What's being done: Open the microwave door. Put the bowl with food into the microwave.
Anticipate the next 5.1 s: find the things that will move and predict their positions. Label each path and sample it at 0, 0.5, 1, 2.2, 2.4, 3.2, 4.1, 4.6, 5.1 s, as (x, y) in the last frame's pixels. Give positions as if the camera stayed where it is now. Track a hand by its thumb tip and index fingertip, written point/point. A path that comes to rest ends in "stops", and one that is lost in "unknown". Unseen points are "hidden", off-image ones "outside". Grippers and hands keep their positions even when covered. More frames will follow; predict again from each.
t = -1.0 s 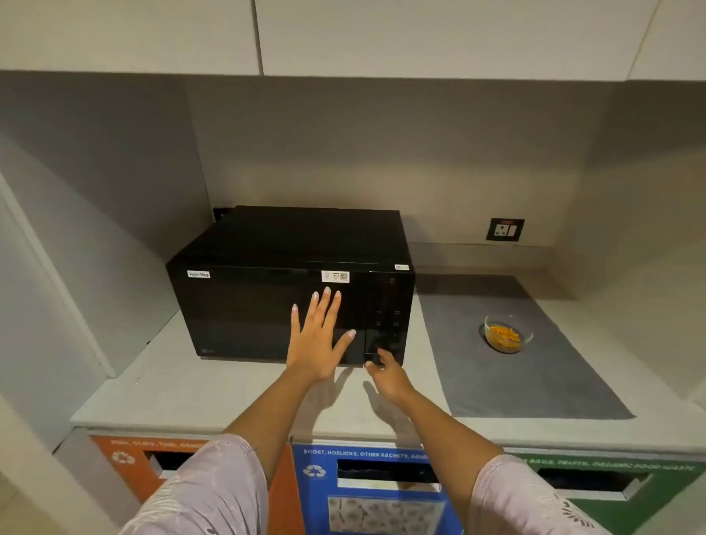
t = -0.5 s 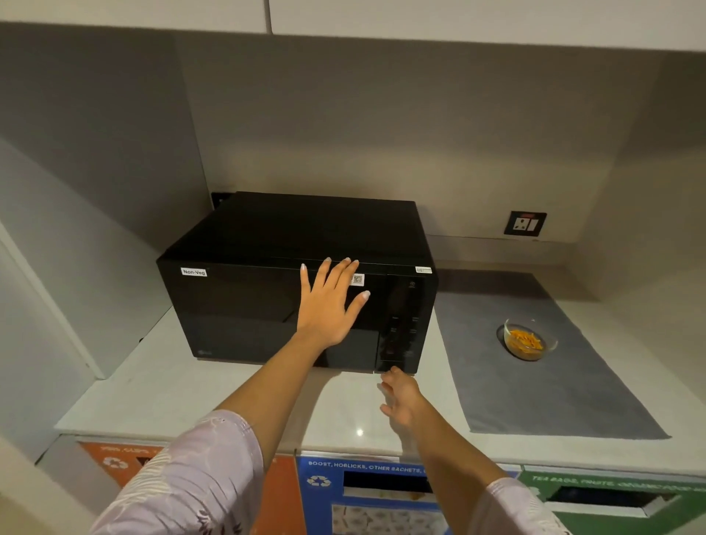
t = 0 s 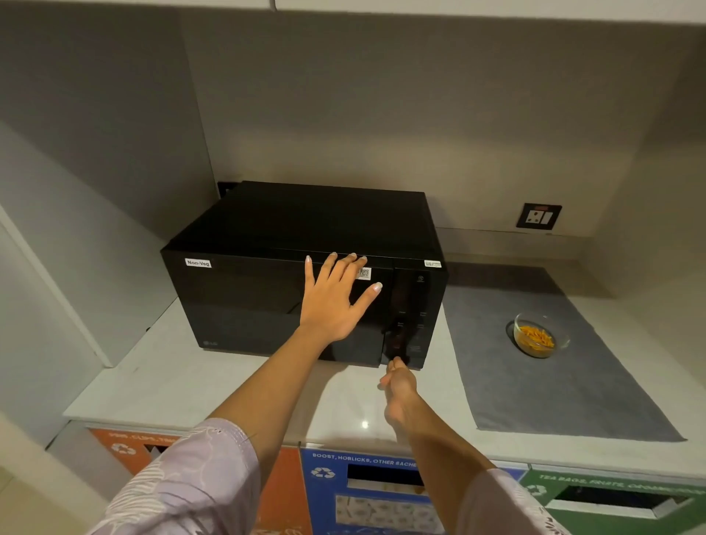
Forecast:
black microwave door: (281, 309) (257, 338) (170, 395) (82, 407) (85, 396) stops
glass bowl with orange food: (537, 336) (537, 336) (537, 336) (537, 336) (537, 336) (537, 336) (537, 337) (529, 344) (459, 380)
left hand: (376, 284)/(364, 258) (330, 317)/(326, 324) (204, 384)/(182, 321) (155, 395)/(158, 343) (242, 372)/(232, 333) (525, 357)/(509, 331) (524, 335)/(517, 327) (511, 346)/(515, 334) (451, 382)/(449, 370)
right hand: (390, 360)/(384, 367) (365, 367)/(362, 377) (197, 367)/(196, 346) (185, 364)/(182, 332) (260, 358)/(261, 325) (514, 351)/(517, 333) (555, 341)/(547, 338) (549, 349)/(551, 345) (482, 386)/(483, 382)

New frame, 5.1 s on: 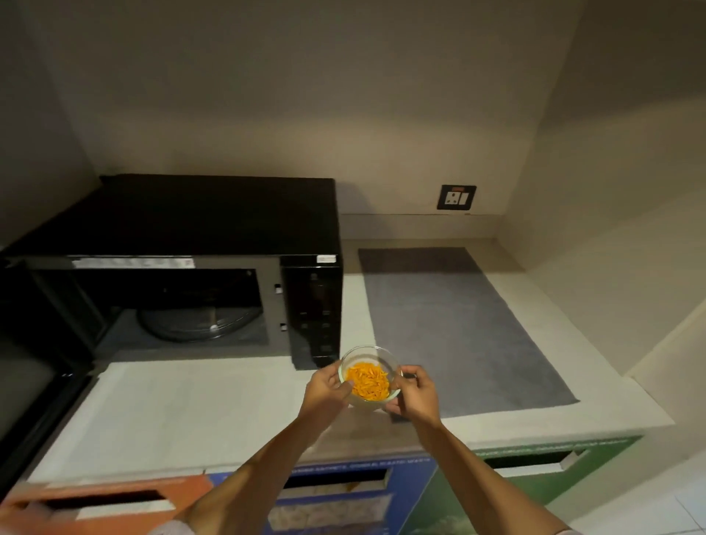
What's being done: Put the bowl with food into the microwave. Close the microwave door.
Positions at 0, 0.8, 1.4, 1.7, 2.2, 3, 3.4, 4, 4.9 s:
black microwave door: (28, 370) (28, 370) (28, 370) (28, 370) (28, 370) (28, 370) (28, 370) outside (107, 370)
glass bowl with orange food: (368, 377) (183, 412) (183, 310) (196, 291) (196, 286) (180, 285) (180, 285) (180, 285) hidden
left hand: (357, 382)/(358, 368) (148, 418)/(164, 398) (157, 310)/(163, 303) (176, 287)/(182, 285) (183, 279)/(185, 284) (156, 329)/(142, 313) (38, 334)/(2, 299) outside (116, 350)/(115, 292)
right hand: (393, 379)/(394, 375) (220, 405)/(224, 391) (212, 300)/(212, 296) (217, 278)/(221, 284) (217, 269)/(219, 269) (186, 329)/(189, 303) (54, 350)/(42, 307) outside (150, 355)/(144, 292)

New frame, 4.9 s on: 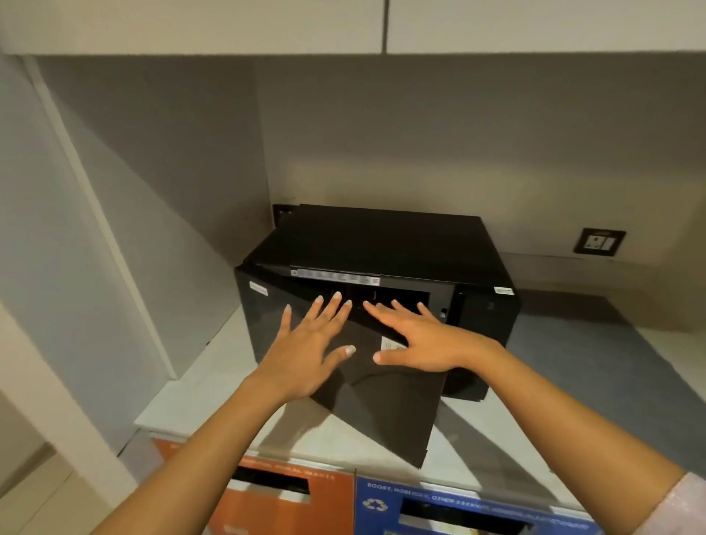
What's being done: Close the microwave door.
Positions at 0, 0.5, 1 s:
black microwave door: (336, 359) (351, 332) (344, 329)
left hand: (354, 344)/(350, 297) (386, 320)/(378, 272) (387, 321)/(375, 272)
right hand: (375, 353)/(366, 301) (413, 310)/(411, 267) (415, 306)/(415, 260)

